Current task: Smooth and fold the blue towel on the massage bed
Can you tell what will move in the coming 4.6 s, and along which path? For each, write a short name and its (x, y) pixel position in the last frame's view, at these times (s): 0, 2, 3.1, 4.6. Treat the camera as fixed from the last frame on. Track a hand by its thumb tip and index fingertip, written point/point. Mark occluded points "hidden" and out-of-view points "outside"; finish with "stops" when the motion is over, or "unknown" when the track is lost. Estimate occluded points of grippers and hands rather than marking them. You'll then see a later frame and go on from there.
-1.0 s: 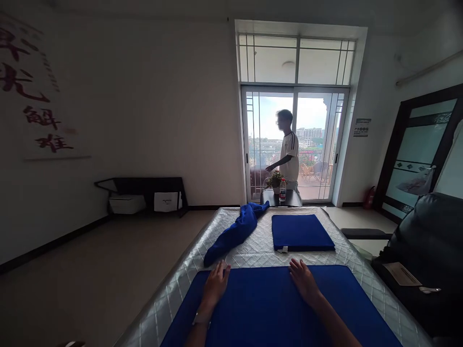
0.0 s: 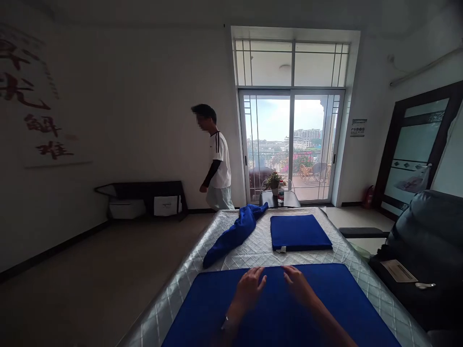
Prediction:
left hand: (263, 275)/(263, 267) (210, 289)/(219, 278) (246, 283)/(244, 270) (204, 301)/(209, 286)

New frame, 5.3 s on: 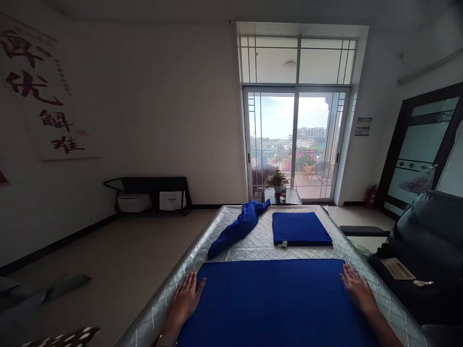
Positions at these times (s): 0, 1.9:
right hand: (343, 280)/(342, 268) (325, 299)/(322, 282)

